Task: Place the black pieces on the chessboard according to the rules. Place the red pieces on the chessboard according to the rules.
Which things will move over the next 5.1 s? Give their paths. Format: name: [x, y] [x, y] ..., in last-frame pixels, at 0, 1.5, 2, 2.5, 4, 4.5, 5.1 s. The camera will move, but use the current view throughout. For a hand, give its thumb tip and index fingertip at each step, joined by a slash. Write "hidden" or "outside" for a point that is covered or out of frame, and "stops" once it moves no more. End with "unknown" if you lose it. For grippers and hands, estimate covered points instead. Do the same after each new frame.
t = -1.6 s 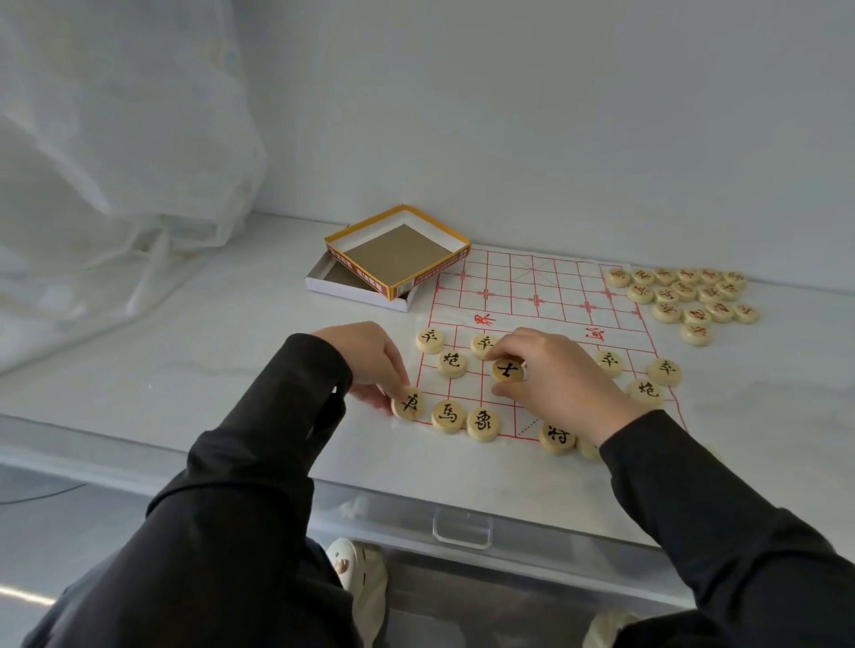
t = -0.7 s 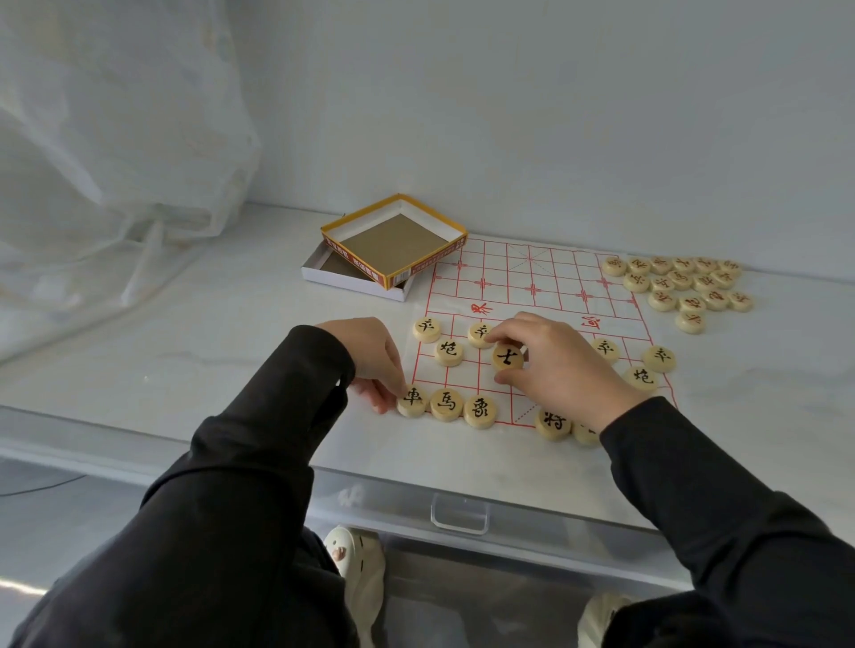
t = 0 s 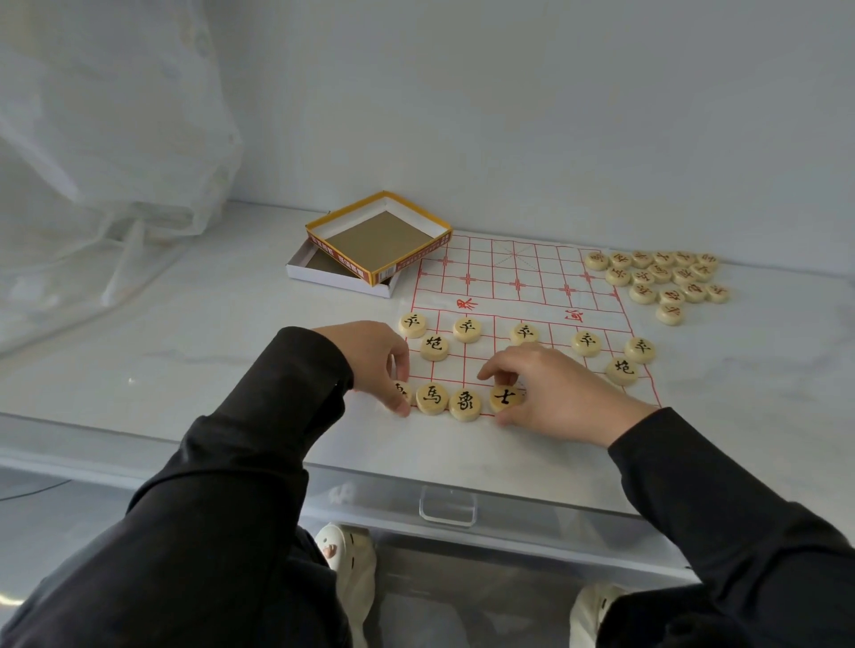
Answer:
yellow box lid: [379, 236] [384, 232] [372, 230] [355, 230] stops
white box base: [333, 270] [329, 266] [311, 262] [306, 259] [320, 261] stops
bunch of red chess pieces: [660, 274] [660, 274] [660, 274] [660, 274] [660, 274] [693, 261] [694, 250]
left hand: [414, 404]/[406, 379] [459, 289]/[457, 271] [403, 297]/[395, 271] [454, 293]/[450, 247] [579, 308]/[563, 267] [572, 299]/[568, 267] [558, 301]/[554, 285]
right hand: [486, 413]/[471, 370] [524, 319]/[513, 304] [474, 296]/[472, 260] [510, 295]/[509, 264] [656, 317]/[655, 305] [613, 267]/[599, 244] [618, 274]/[604, 255]

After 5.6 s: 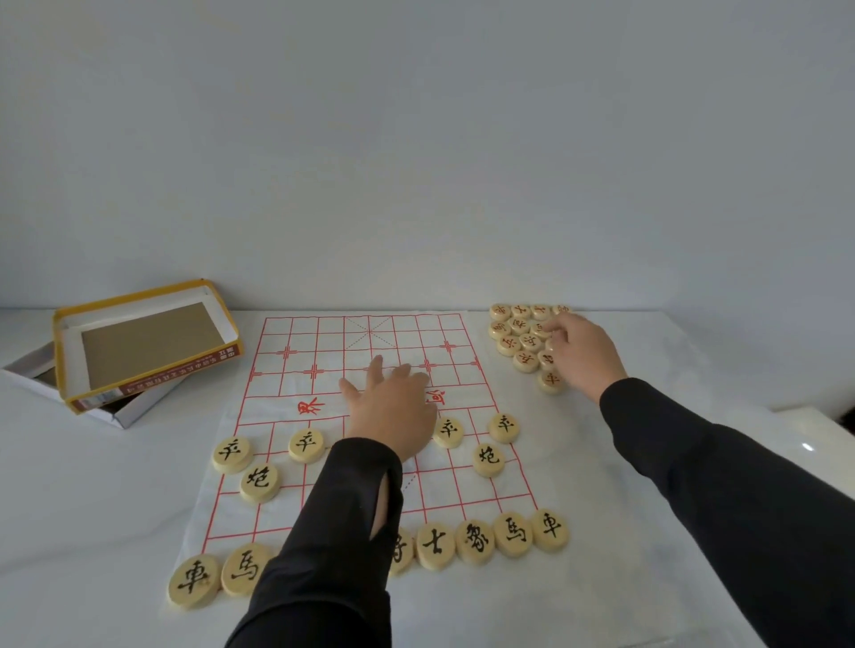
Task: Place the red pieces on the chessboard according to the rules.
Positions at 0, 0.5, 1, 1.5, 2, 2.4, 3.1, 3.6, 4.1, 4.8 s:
red chariot chess piece: [550, 381] [546, 381] [503, 326] [456, 314] stops
left hand: [432, 395]/[428, 366] [459, 388]/[452, 355] [429, 372]/[423, 342] [421, 383]/[414, 350] [415, 383]/[407, 354] [412, 381]/[406, 354] [425, 375]/[422, 348] [428, 373]/[425, 345] [418, 363]/[412, 335] [413, 364]/[405, 337]
right hand: [562, 332]/[542, 328] [534, 391]/[535, 373] [493, 323]/[511, 328] [465, 307]/[472, 312] [456, 311]/[469, 311] [449, 307]/[468, 308] [500, 331]/[529, 338] [536, 313]/[531, 326] [486, 314]/[509, 320] [441, 310]/[441, 301]

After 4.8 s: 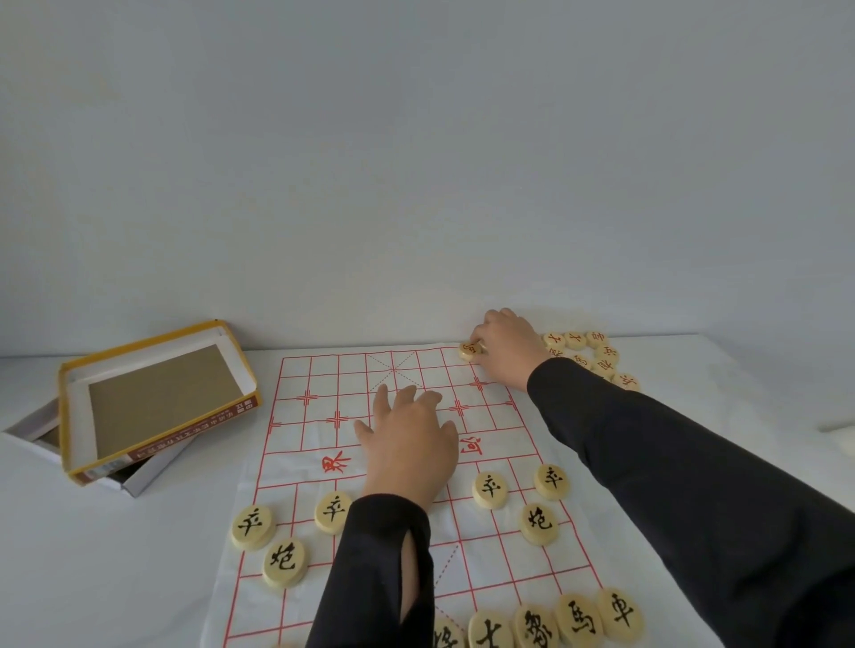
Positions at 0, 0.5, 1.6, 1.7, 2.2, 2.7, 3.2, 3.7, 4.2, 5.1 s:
red soldier chess piece: hidden hidden hidden hidden hidden [553, 344] [516, 395] stops
left hand: [446, 411]/[435, 378] [450, 413]/[440, 382] [483, 423]/[474, 386] [486, 424]/[479, 385] [479, 423]/[471, 387] [467, 427]/[457, 394] [471, 436]/[458, 400] [475, 439]/[463, 405] [485, 435]/[475, 398] [506, 437]/[501, 403]
right hand: [470, 343]/[468, 332] [477, 339]/[475, 332] [552, 337]/[530, 325] [586, 344]/[558, 330] [571, 367]/[553, 361] [548, 352]/[547, 340] [502, 398]/[504, 378] [505, 399]/[501, 373] [607, 381]/[601, 352] [596, 360]/[600, 336]

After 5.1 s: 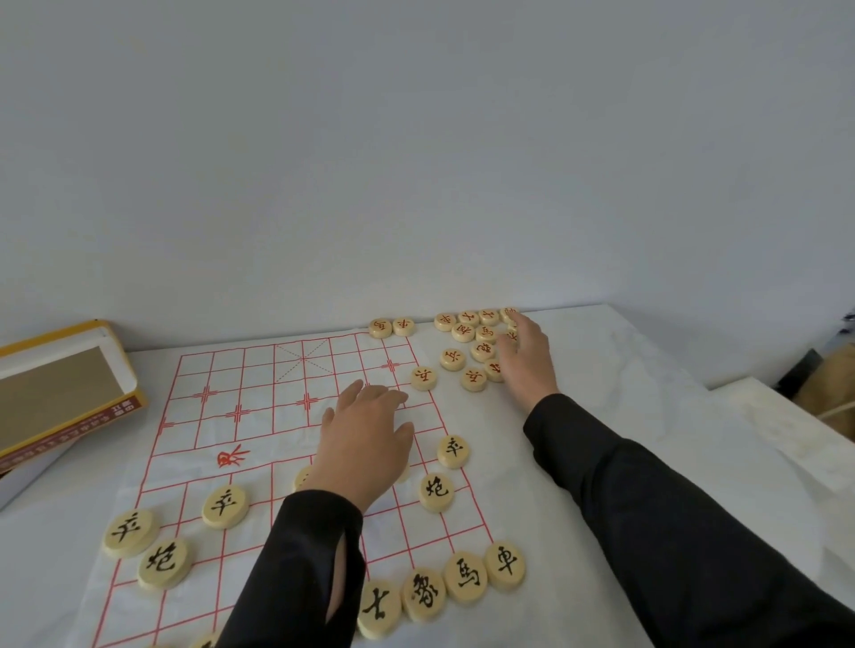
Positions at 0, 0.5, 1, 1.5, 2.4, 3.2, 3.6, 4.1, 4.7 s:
red soldier chess piece: [453, 358] [451, 358] [455, 353] [436, 320] [372, 383] stops
red soldier chess piece: [473, 379] [473, 379] [473, 379] [473, 379] [473, 379] [473, 379] [473, 379] [475, 374] [399, 355]
left hand: [407, 414]/[405, 381] [403, 411]/[399, 377] [388, 407]/[386, 374] [332, 403]/[328, 372] [327, 394]/[319, 367] [348, 398]/[342, 369] [395, 403]/[392, 371] [388, 407]/[386, 373] [285, 425]/[286, 389]
right hand: [499, 333]/[504, 310] [443, 360]/[442, 339] [444, 355]/[453, 338] [433, 323]/[427, 309] [368, 369]/[357, 368] [383, 351]/[374, 356] [462, 319]/[448, 329] [472, 367]/[472, 355] [395, 357]/[405, 340]

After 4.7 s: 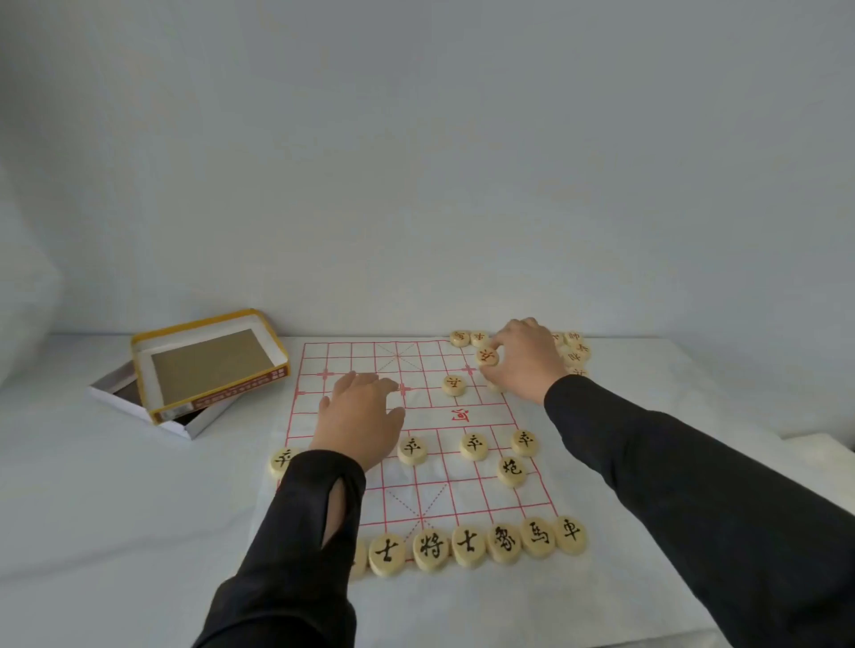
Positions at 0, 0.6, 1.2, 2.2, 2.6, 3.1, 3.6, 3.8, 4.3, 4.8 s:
red soldier chess piece: [488, 357] [406, 378] [404, 382] hidden hidden hidden hidden hidden [405, 383] [405, 383]
red chariot chess piece: [512, 336] [512, 336] [512, 336] [512, 336] [512, 336] [512, 336] [512, 336] [496, 334] [503, 320] [334, 332]
left hand: [399, 399]/[397, 373] [360, 390]/[360, 366] [366, 398]/[364, 375] [452, 397]/[441, 339] [459, 392]/[445, 340] [458, 391]/[446, 343] [451, 385]/[437, 344] [443, 386]/[430, 344] [414, 375]/[404, 338] [300, 398]/[312, 381]
right hand: [480, 360]/[487, 347] [405, 373]/[401, 367] [404, 381]/[400, 372] [543, 383]/[551, 359] [535, 368]/[573, 338] [520, 361]/[514, 335] [511, 336]/[506, 317] [497, 339]/[490, 333] [499, 320]/[504, 313] [330, 337]/[329, 326]

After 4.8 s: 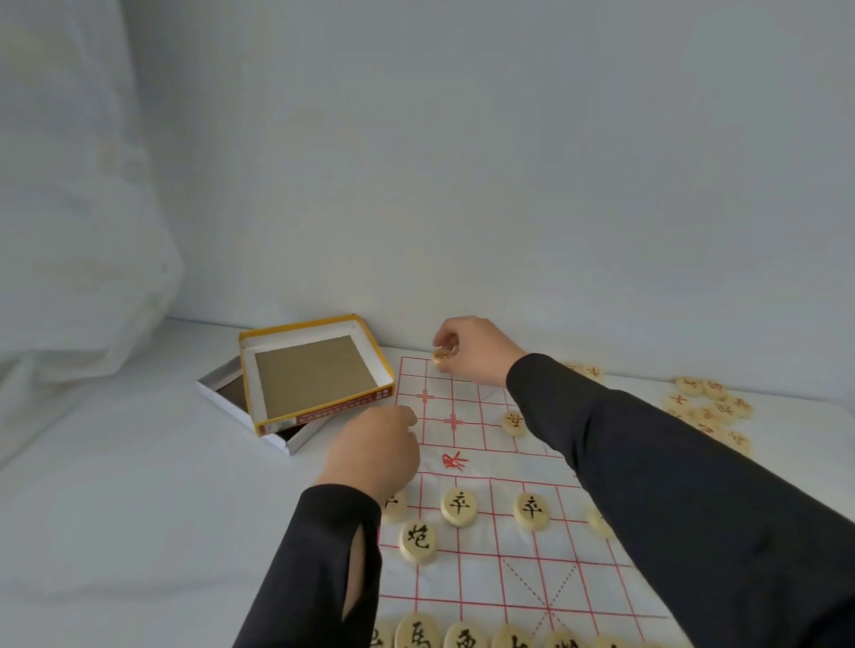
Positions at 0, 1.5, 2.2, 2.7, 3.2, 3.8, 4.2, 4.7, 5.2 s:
red chariot chess piece: [444, 353] [406, 354] [406, 354] [406, 354] [406, 354] [406, 354] [406, 354] [406, 354] hidden
round red-character chess piece: hidden [737, 406] [737, 406] [737, 406] [737, 406] [737, 406] [730, 397] [720, 386] [609, 363]
bunch of red chess pieces: [708, 409] [708, 409] [708, 409] [700, 408] [693, 416] [705, 466] [741, 470] stops
left hand: [405, 426]/[415, 405] [426, 419]/[429, 398] [561, 440]/[559, 415] [608, 451]/[608, 419] [600, 442]/[602, 414] [626, 461]/[628, 429] [605, 447]/[606, 418] [599, 448]/[600, 417] [516, 415]/[515, 389]
right hand: [436, 357]/[433, 343] [446, 360]/[421, 348] [600, 415]/[592, 369] [668, 420]/[696, 394] [670, 394]/[681, 378] [693, 424]/[694, 427] [734, 411]/[720, 384] [733, 401]/[721, 367] [625, 349]/[620, 349]

